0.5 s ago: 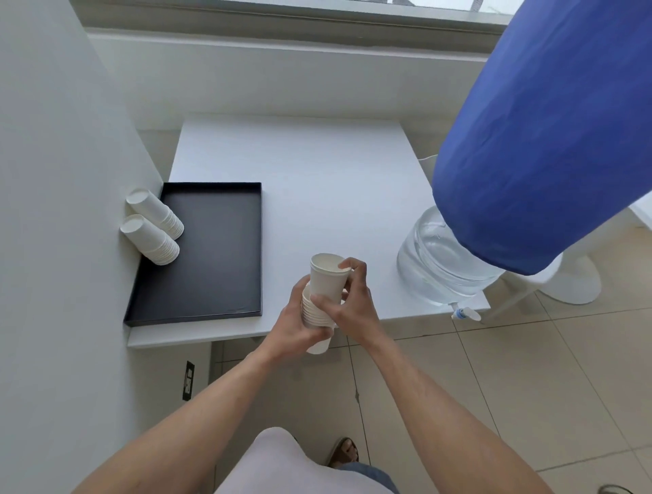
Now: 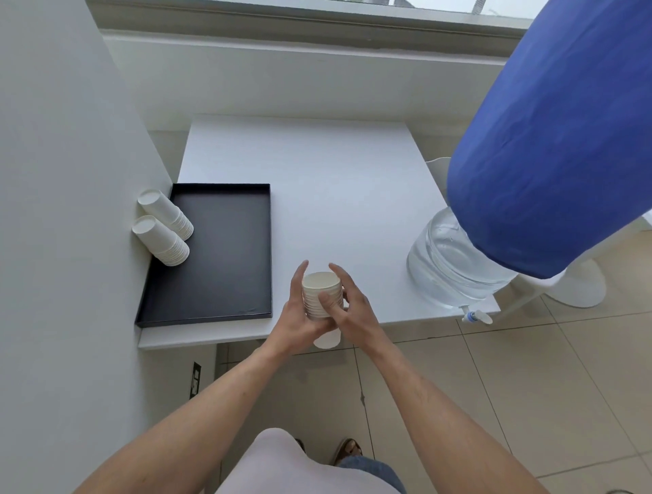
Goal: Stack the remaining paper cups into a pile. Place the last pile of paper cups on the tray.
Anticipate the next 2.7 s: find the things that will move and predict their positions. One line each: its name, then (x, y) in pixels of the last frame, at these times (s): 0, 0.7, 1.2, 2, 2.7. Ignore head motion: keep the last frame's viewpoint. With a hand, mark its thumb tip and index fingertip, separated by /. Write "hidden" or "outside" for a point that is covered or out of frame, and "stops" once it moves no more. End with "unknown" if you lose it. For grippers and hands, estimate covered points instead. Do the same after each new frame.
stack of white paper cups: (323, 305) (292, 255) (249, 240) (191, 214) (188, 218)
left hand: (342, 318)/(310, 261) (295, 247)/(276, 254) (224, 248)/(243, 253) (159, 230)/(154, 217) (171, 236)/(154, 213)
right hand: (319, 292)/(328, 265) (304, 270)/(315, 252) (242, 241)/(252, 211) (187, 223)/(188, 192) (190, 235)/(187, 183)

